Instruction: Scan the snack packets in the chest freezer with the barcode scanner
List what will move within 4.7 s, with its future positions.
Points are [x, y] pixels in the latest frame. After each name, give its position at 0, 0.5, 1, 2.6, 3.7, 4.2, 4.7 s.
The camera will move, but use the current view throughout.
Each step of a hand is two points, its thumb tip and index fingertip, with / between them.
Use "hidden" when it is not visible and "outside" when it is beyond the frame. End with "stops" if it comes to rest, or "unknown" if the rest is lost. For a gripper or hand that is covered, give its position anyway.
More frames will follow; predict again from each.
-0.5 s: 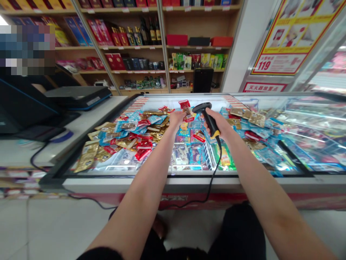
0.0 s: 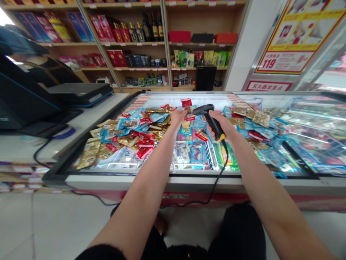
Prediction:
black and yellow barcode scanner: [210, 119] [210, 120] [210, 119] [217, 117] [211, 121] stops
red snack packet: [187, 106] [187, 106] [177, 105] [169, 109] hidden hidden hidden
blue snack packet: hidden hidden hidden [198, 123] hidden [185, 112] [184, 112]
right hand: [208, 110]/[205, 120] [209, 110]/[206, 120] [209, 110]/[206, 120] [219, 108]/[213, 116] [210, 112]/[208, 122] [209, 113]/[210, 124] [209, 113]/[210, 125]

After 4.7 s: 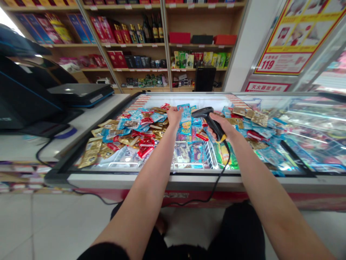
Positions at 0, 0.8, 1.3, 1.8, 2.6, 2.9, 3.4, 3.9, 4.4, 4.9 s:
black and yellow barcode scanner: [210, 121] [210, 121] [210, 121] [213, 119] [222, 114] [220, 115] [214, 118] [212, 120] stops
blue snack packet: [184, 112] [183, 111] [159, 112] hidden hidden hidden hidden hidden hidden hidden
blue snack packet: hidden hidden hidden hidden [208, 122] [200, 116] [190, 113] [187, 112] stops
left hand: [182, 109]/[180, 110] [180, 108]/[178, 109] [161, 108]/[156, 100] [170, 112]/[167, 108] [210, 129]/[203, 118] [198, 121]/[197, 111] [188, 114]/[186, 112] [185, 113]/[182, 110] stops
right hand: [209, 113]/[210, 124] [209, 113]/[209, 124] [209, 114]/[207, 124] [212, 112]/[207, 120] [225, 102]/[215, 112] [221, 104]/[214, 114] [212, 110]/[208, 119] [210, 113]/[207, 122] [210, 114]/[207, 123] [209, 115]/[209, 124]

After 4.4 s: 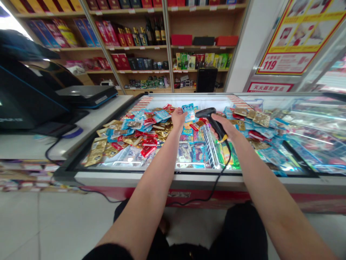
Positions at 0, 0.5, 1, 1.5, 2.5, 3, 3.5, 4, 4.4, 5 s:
black and yellow barcode scanner: [212, 121] [212, 121] [212, 120] [204, 117] [216, 120] [219, 120] [216, 122] stops
blue snack packet: [189, 112] [188, 112] [188, 112] [172, 107] [163, 112] stops
red snack packet: [201, 123] [201, 123] [201, 123] [202, 123] [203, 121] [202, 120] [193, 111] [191, 109] stops
left hand: [187, 113]/[184, 110] [186, 113]/[184, 111] [186, 113]/[184, 110] [170, 107]/[167, 103] [201, 121]/[197, 120] [202, 124]/[200, 123] [192, 115]/[192, 112] [192, 114]/[189, 110] stops
right hand: [211, 115]/[208, 123] [211, 115]/[210, 124] [211, 114]/[209, 123] [202, 108]/[198, 116] [213, 113]/[211, 120] [217, 113]/[215, 119] [213, 115]/[211, 123] [211, 117]/[209, 126] stops

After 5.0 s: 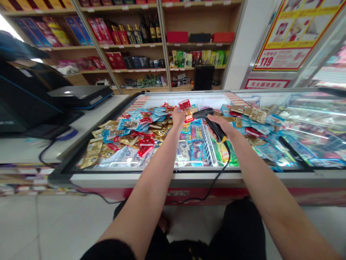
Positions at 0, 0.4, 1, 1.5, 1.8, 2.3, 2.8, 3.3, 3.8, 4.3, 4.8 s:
black and yellow barcode scanner: [210, 121] [210, 121] [212, 120] [215, 118] [228, 117] [235, 116] [227, 118] [211, 116] stops
red snack packet: [185, 108] [185, 108] [170, 110] [170, 109] [170, 109] hidden hidden hidden hidden hidden hidden
blue snack packet: hidden hidden hidden hidden hidden [220, 126] [197, 118] [191, 112] [188, 113] [191, 119] [190, 115]
left hand: [186, 112]/[184, 107] [185, 112]/[183, 108] [169, 113]/[167, 107] [176, 115]/[174, 109] [204, 122]/[202, 116] [224, 130]/[221, 119] [201, 125]/[196, 116] [190, 115]/[188, 120] [189, 117]/[189, 113] [191, 121]/[189, 122] [189, 126]/[188, 119]
right hand: [207, 116]/[205, 124] [207, 115]/[205, 124] [208, 113]/[206, 123] [211, 111]/[210, 120] [224, 108]/[221, 116] [235, 105]/[227, 111] [224, 107]/[221, 116] [208, 107]/[207, 116] [209, 109]/[208, 118] stops

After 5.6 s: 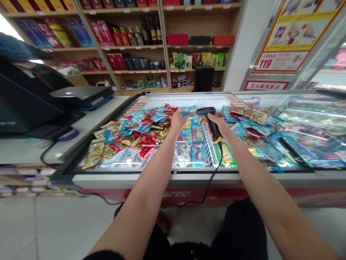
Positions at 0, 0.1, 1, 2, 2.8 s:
blue snack packet: [189, 113] [189, 113] [188, 114] [188, 112] [151, 113]
left hand: [188, 116]/[186, 113] [188, 115]/[186, 112] [187, 115]/[187, 113] [185, 113]/[185, 111] [154, 114]/[148, 110]

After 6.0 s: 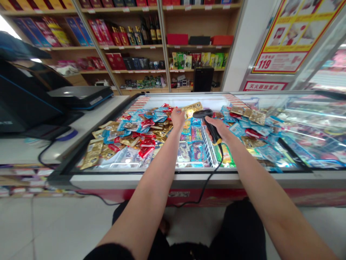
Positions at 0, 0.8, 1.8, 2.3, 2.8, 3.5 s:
black and yellow barcode scanner: [209, 123] [209, 124] [210, 123] [212, 120] [213, 120] [238, 116]
gold snack packet: [192, 110] [193, 111] [192, 109] [156, 103] hidden hidden
left hand: [183, 112]/[182, 111] [183, 113]/[182, 112] [182, 111]/[181, 111] [150, 106]/[148, 101] [156, 115]/[157, 111] [219, 123]/[211, 114]
right hand: [204, 117]/[204, 125] [204, 117]/[204, 125] [207, 115]/[204, 122] [209, 113]/[206, 120] [211, 112]/[208, 120] [240, 105]/[234, 113]

